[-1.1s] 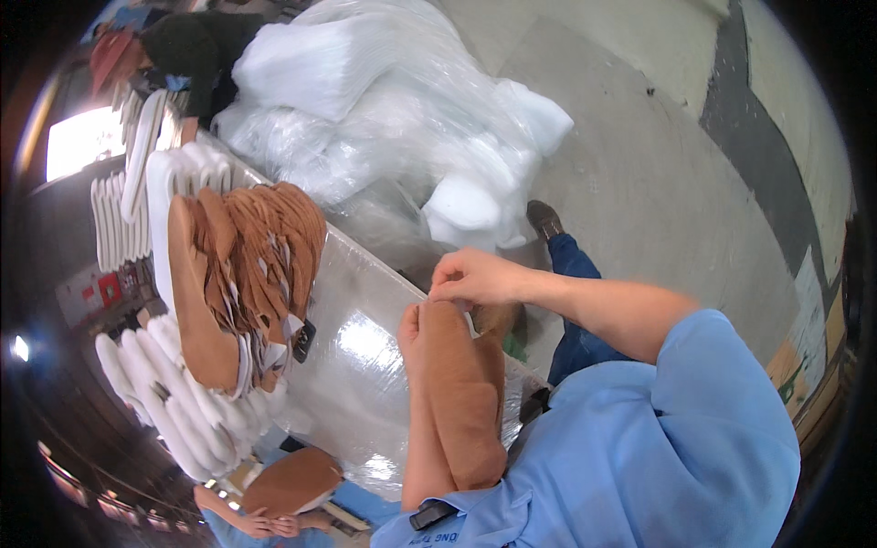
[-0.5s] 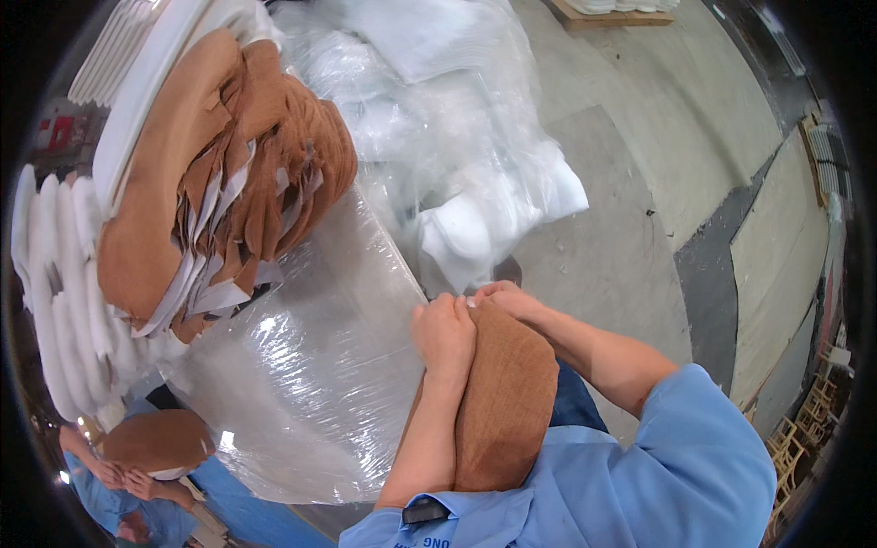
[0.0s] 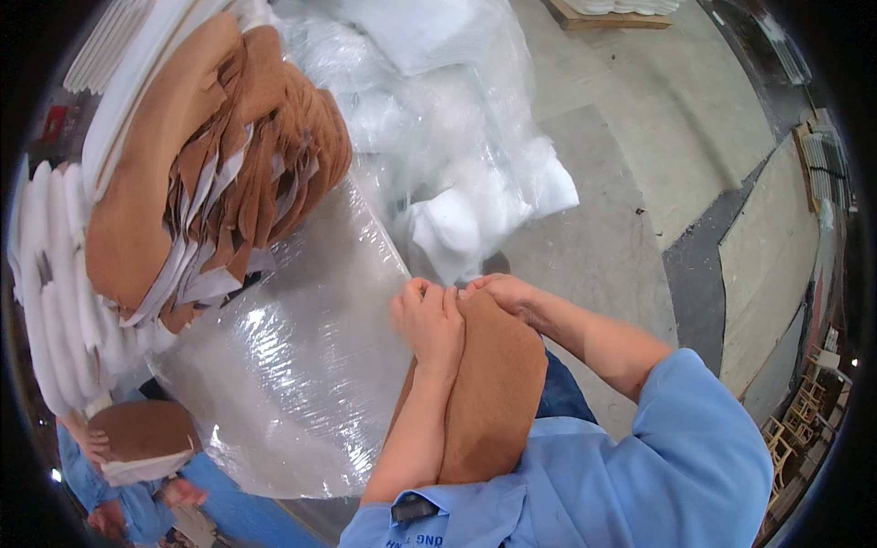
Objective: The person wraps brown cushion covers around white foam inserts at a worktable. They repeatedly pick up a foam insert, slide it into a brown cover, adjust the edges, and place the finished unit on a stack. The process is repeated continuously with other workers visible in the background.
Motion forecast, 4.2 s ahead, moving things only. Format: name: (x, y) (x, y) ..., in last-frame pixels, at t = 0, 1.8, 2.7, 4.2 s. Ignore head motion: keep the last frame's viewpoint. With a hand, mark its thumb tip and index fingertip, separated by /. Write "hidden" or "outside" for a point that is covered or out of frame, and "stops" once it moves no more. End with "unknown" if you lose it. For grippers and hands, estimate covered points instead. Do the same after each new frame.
foam cushion in brown cover: (486, 388) (456, 405) (400, 399) (446, 436)
left hand: (448, 291)/(443, 296) (389, 431)/(390, 432) (387, 456)/(324, 447) (427, 365)/(437, 334)
right hand: (455, 290)/(462, 300) (417, 286)/(405, 266) (369, 339)/(349, 344) (468, 410)/(477, 407)

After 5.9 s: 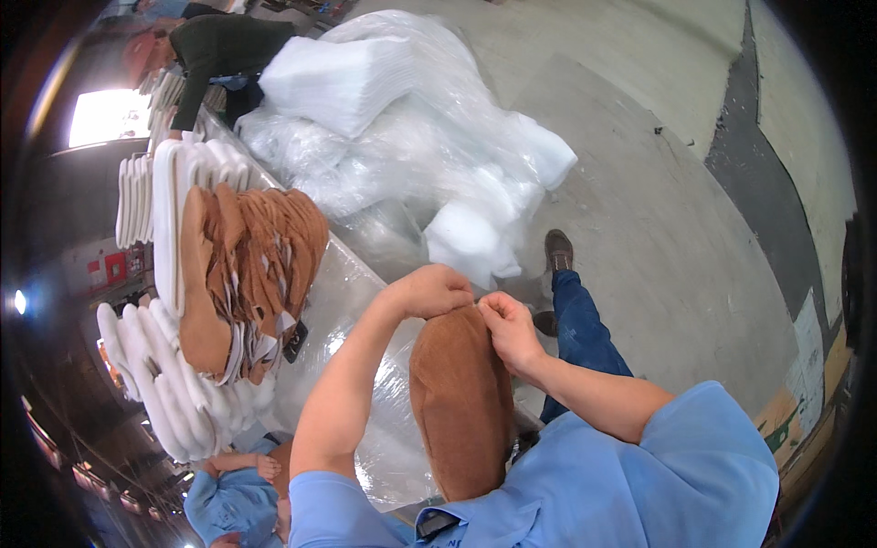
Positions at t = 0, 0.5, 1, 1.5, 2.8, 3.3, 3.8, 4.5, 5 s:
foam cushion in brown cover: (462, 400) (457, 401) (471, 396) (506, 371) (532, 354) (538, 350) (482, 389) (520, 377) (519, 389)
left hand: (467, 300)/(463, 306) (474, 314)/(462, 315) (484, 311)/(483, 310) (503, 276)/(502, 284) (491, 265)/(492, 277) (482, 279)/(487, 289) (473, 295)/(471, 305) (480, 296)/(482, 308) (479, 337)/(475, 337)
right hand: (477, 304)/(473, 310) (474, 300)/(472, 306) (499, 315)/(483, 323) (509, 279)/(497, 292) (500, 280)/(505, 293) (494, 287)/(506, 297) (488, 275)/(484, 301) (492, 317)/(497, 315) (486, 305)/(490, 326)

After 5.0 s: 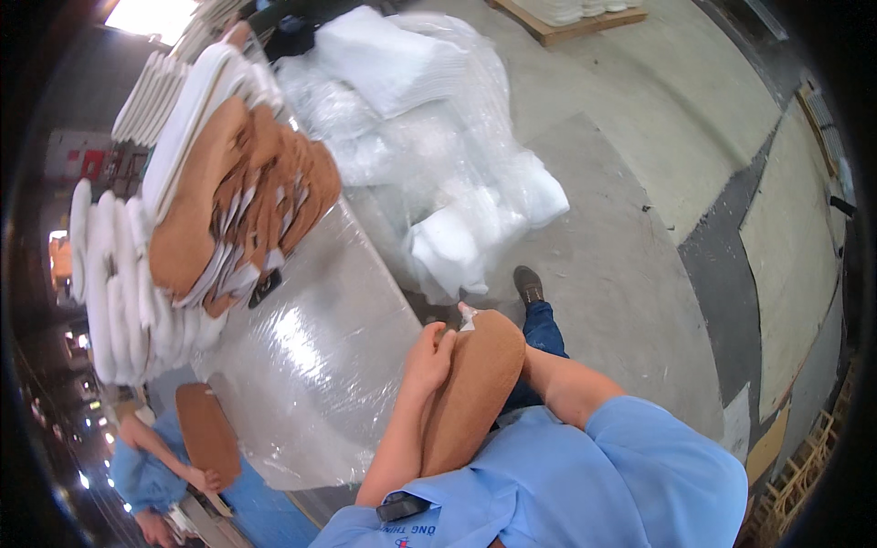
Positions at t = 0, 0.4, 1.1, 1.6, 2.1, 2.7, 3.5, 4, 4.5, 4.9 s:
foam cushion in brown cover: (470, 390) (444, 397) (427, 398) (431, 392) (439, 411) (434, 413) (424, 401) (405, 420) (331, 328) (399, 407)
left hand: (449, 330)/(442, 331) (409, 384)/(406, 387) (379, 403)/(383, 408) (376, 397)/(382, 398) (385, 423)/(388, 426) (384, 487)/(395, 478) (388, 470)/(402, 457) (336, 485)/(333, 465) (312, 381)/(300, 341) (374, 401)/(383, 389)
right hand: (458, 305)/(454, 326) (444, 283)/(458, 289) (410, 357)/(415, 346) (387, 349)/(397, 338) (400, 351)/(405, 341) (402, 299)/(411, 315) (417, 320)/(436, 300) (417, 325)/(429, 307) (374, 342)/(375, 337) (407, 315)/(380, 317)

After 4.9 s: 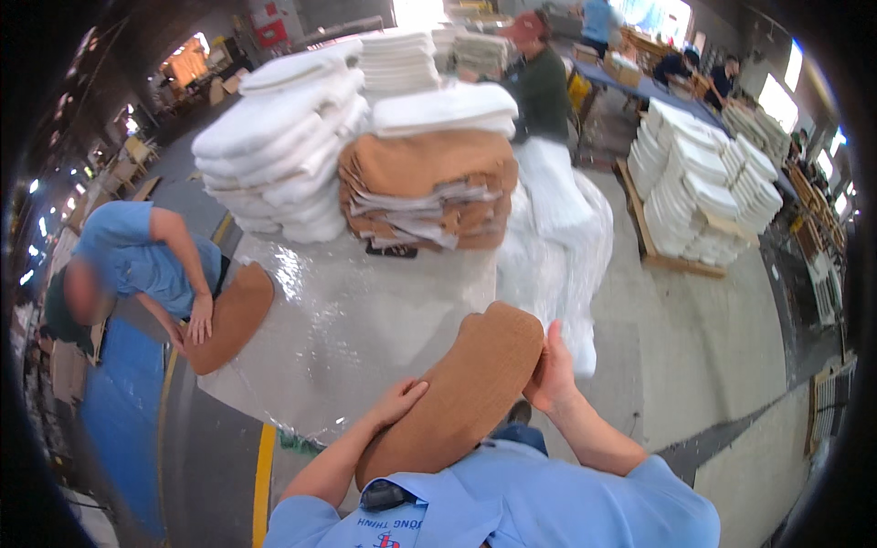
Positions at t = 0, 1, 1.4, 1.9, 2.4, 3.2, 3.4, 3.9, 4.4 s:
foam cushion in brown cover: (459, 393) (457, 432) (461, 429) (456, 430) (456, 430) (460, 426) (462, 428) stops
left hand: (429, 383)/(428, 385) (420, 400)/(417, 405) (414, 394)/(408, 408) (404, 401)/(395, 414) (390, 398)/(385, 406) (373, 474)/(382, 488) (373, 471)/(386, 482) (378, 468)/(392, 480) (370, 467)/(389, 473)
right hand: (553, 322)/(517, 321) (451, 376)/(457, 374) (442, 364)/(450, 366) (438, 364)/(448, 364) (435, 360)/(439, 354) (504, 354)/(520, 367) (505, 358)/(517, 375) (499, 358)/(512, 374) (493, 358)/(503, 368)

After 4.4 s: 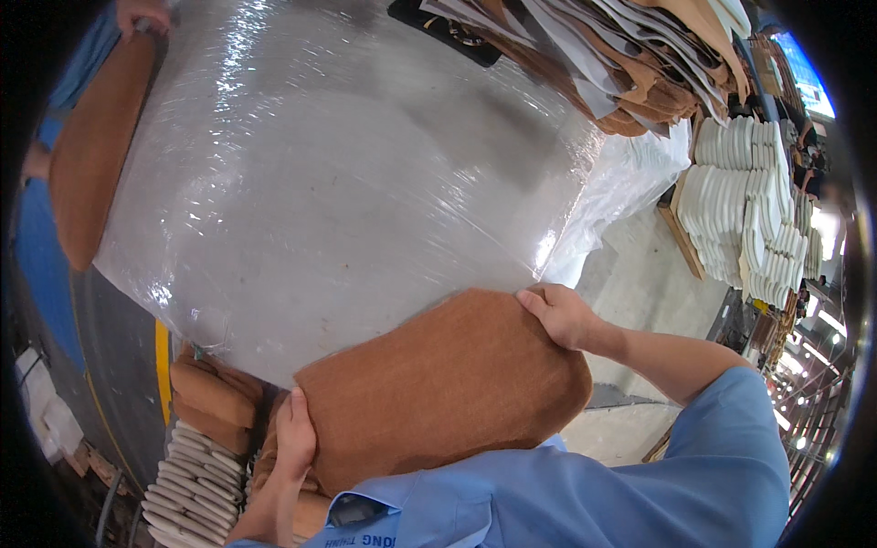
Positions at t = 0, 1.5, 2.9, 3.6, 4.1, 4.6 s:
foam cushion in brown cover: (441, 386) (425, 329) (393, 313) (435, 360) (422, 369) (409, 384)
small white foam scrap: hidden hidden hidden (322, 251) (212, 321) (178, 331)
left hand: (295, 389)/(317, 389) (196, 391)/(219, 349) (254, 128)/(311, 115) (268, 254)/(263, 179) (210, 341)/(202, 325) (174, 338)/(173, 335)
right hand: (523, 294)/(521, 301) (637, 238)/(602, 230) (176, 129)/(203, 88) (336, 263)/(284, 214) (332, 303)/(250, 223) (343, 280)/(300, 255)

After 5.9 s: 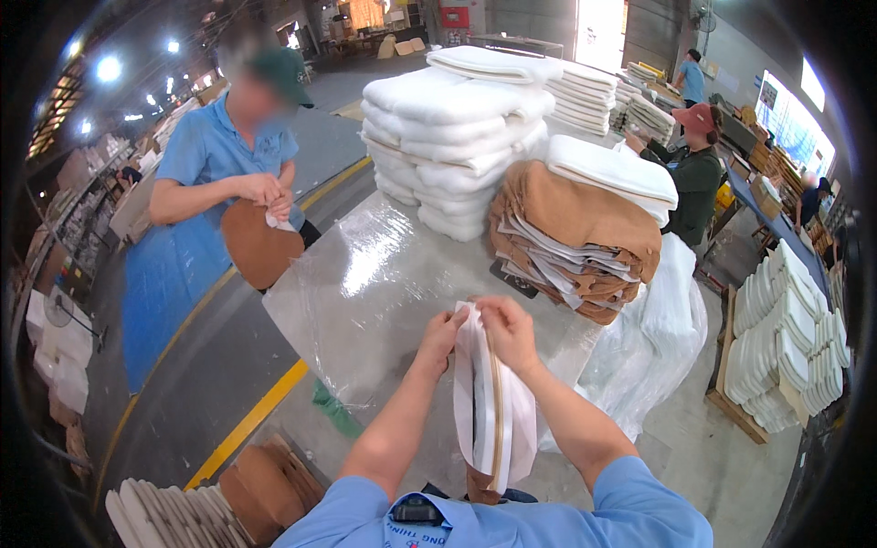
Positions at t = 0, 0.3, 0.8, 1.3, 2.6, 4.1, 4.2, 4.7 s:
foam cushion in brown cover: (493, 400) (496, 397) (490, 393) (490, 381) (496, 376) (498, 368) stops
left hand: (466, 307)/(469, 313) (477, 311)/(480, 312) (475, 303)/(469, 309) (474, 309)/(467, 312) (488, 317)/(484, 315) (497, 315)/(489, 315) (497, 315)/(488, 315) (489, 305)/(480, 310)
right hand: (485, 315)/(479, 305) (486, 301)/(478, 291) (482, 302)/(476, 297) (484, 296)/(475, 286) (488, 292)/(483, 289) (498, 292)/(488, 286) (498, 292)/(488, 288) (496, 291)/(495, 288)

